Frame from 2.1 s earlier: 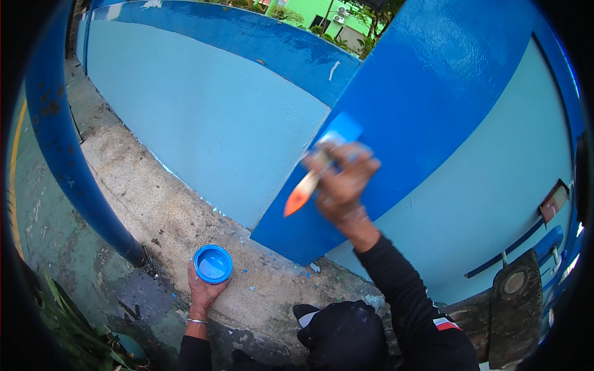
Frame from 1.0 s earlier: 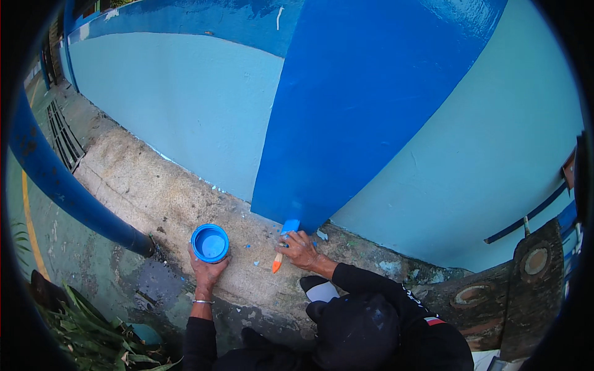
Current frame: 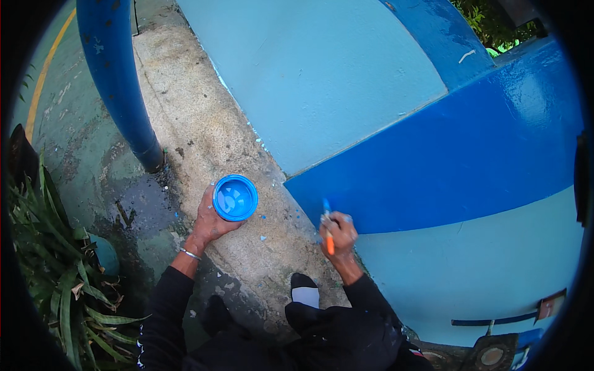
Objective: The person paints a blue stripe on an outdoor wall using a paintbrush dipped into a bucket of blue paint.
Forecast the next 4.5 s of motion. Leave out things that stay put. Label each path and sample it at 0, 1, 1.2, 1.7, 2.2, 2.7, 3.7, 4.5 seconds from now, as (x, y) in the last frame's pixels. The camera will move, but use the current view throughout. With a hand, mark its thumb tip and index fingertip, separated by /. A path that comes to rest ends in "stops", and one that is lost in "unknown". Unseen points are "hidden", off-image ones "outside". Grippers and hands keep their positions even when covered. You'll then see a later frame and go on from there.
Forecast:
open can of blue paint: (235, 198) (235, 198) (234, 197) (234, 196) (232, 195) (238, 198) (274, 224) (251, 202)
orange-tipped wooden paintbrush: (328, 225) (298, 231) (357, 224) (337, 237) (321, 242) (349, 246) (311, 216) (366, 259)
left hand: (243, 222)/(224, 184) (244, 221)/(218, 182) (242, 220)/(216, 181) (243, 220)/(220, 181) (239, 219)/(217, 181) (244, 221)/(226, 184) (279, 245)/(270, 208) (260, 224)/(242, 190)
right hand: (322, 223)/(323, 222) (297, 232)/(292, 227) (346, 218)/(349, 215) (327, 239)/(325, 233) (318, 245)/(316, 238) (331, 245)/(343, 237) (298, 216)/(304, 211) (355, 257)/(364, 252)

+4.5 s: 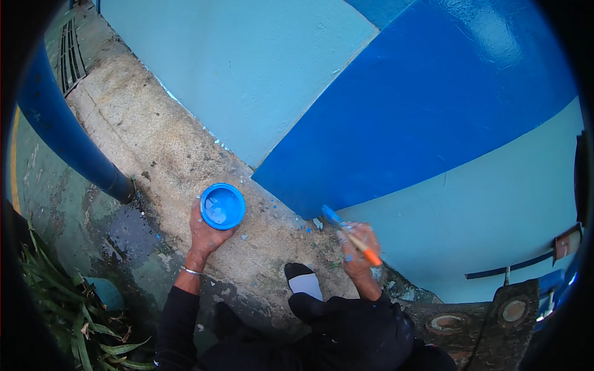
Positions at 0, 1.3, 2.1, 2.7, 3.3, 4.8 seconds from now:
open can of blue paint: (223, 206) (218, 203) (212, 205) (213, 203) (242, 219) (264, 239)
orange-tipped wooden paintbrush: (350, 236) (307, 231) (373, 233) (318, 242) (297, 212) (285, 229)
left hand: (237, 224)/(211, 196) (230, 223)/(202, 194) (228, 225)/(202, 195) (225, 223)/(198, 194) (253, 244)/(234, 204) (263, 254)/(254, 224)
right hand: (339, 235)/(345, 229) (307, 233)/(304, 228) (362, 228)/(366, 224) (310, 247)/(308, 237) (289, 225)/(290, 211) (284, 231)/(283, 220)

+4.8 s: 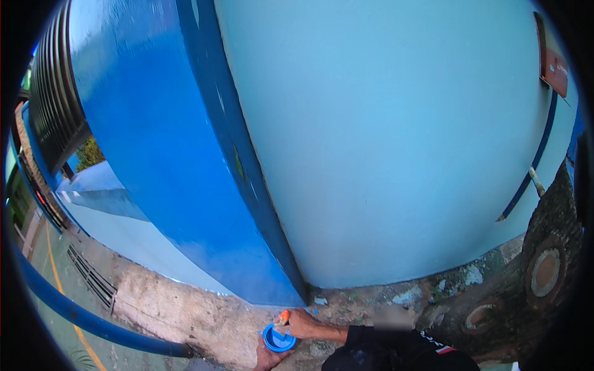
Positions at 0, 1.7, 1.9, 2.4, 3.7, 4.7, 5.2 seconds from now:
open can of blue paint: (279, 338) (278, 336) (278, 336) (278, 338) (276, 342) (294, 334) (297, 332)
orange-tipped wooden paintbrush: (281, 326) (314, 256) (330, 291) (333, 301) (310, 320) (296, 328) (313, 317)
left hand: (286, 347)/(275, 329) (269, 359)/(246, 333) (286, 356)/(258, 330) (293, 356)/(271, 334) (293, 356)/(268, 336) (313, 343)/(295, 326) (314, 345)/(293, 325)
right hand: (278, 329)/(278, 320) (308, 267)/(283, 246) (321, 295)/(310, 284) (326, 304)/(316, 278) (309, 314)/(303, 303) (297, 334)/(294, 326) (310, 323)/(309, 315)

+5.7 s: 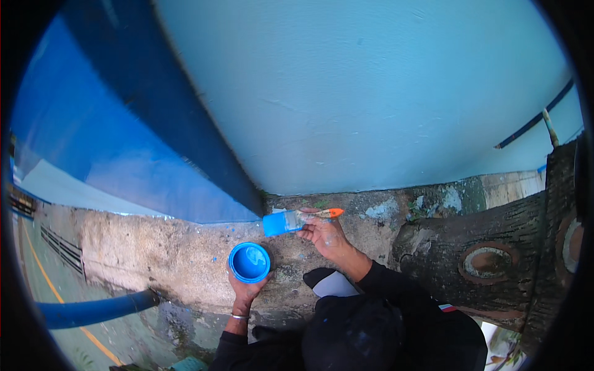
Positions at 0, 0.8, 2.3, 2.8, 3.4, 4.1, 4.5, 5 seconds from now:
orange-tipped wooden paintbrush: (299, 220) (298, 203) (284, 207) (274, 210) (281, 203) (280, 214) (284, 212) (285, 213)
left hand: (271, 275)/(240, 255) (262, 292)/(239, 267) (264, 291)/(247, 272) stops
right hand: (304, 218)/(299, 212) (292, 202)/(294, 194) (279, 211)/(281, 199) (271, 213)/(275, 202) (270, 208)/(273, 195) (277, 217)/(280, 205) stops

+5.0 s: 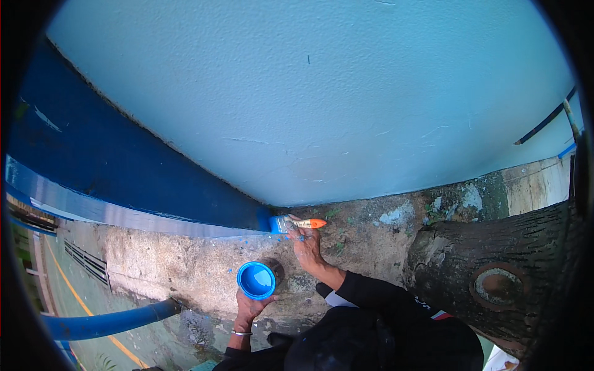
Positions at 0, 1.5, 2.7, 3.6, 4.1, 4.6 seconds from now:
orange-tipped wooden paintbrush: (295, 224) (290, 218) (302, 217) (271, 193) (266, 190) (281, 206)
right hand: (288, 228)/(291, 215) (282, 224)/(285, 211) (297, 218)/(296, 216) (252, 205)/(257, 179) (273, 194)/(267, 188) (284, 207)/(279, 207)

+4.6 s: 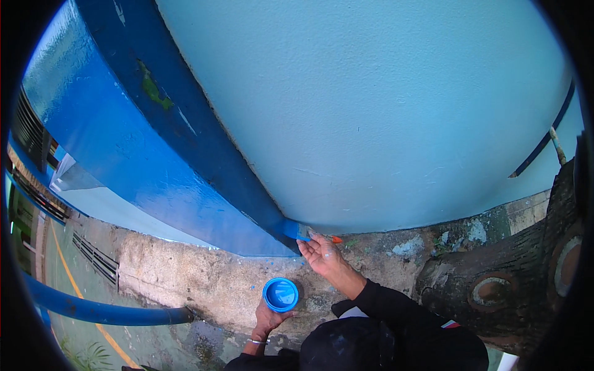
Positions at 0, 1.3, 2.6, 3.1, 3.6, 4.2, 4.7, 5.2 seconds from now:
open can of blue paint: (281, 295) (283, 293) (282, 294) (282, 293) (264, 294) (240, 294) (211, 290) (191, 291)
orange-tipped wooden paintbrush: (310, 234) (308, 197) (312, 221) (308, 183) (315, 220) (299, 152) (324, 229) (310, 208)
left hand: (296, 314)/(277, 293) (299, 313)/(280, 290) (301, 308)/(274, 286) (299, 305)/(274, 286) (286, 305)/(255, 285) (264, 314)/(228, 280) (236, 317)/(199, 275) (220, 322)/(177, 281)
right hand: (313, 234)/(307, 234) (291, 206)/(293, 187) (300, 228)/(303, 213) (298, 206)/(306, 177) (311, 230)/(314, 213) (307, 157)/(297, 137) (318, 229)/(321, 219) (296, 212)/(300, 187)

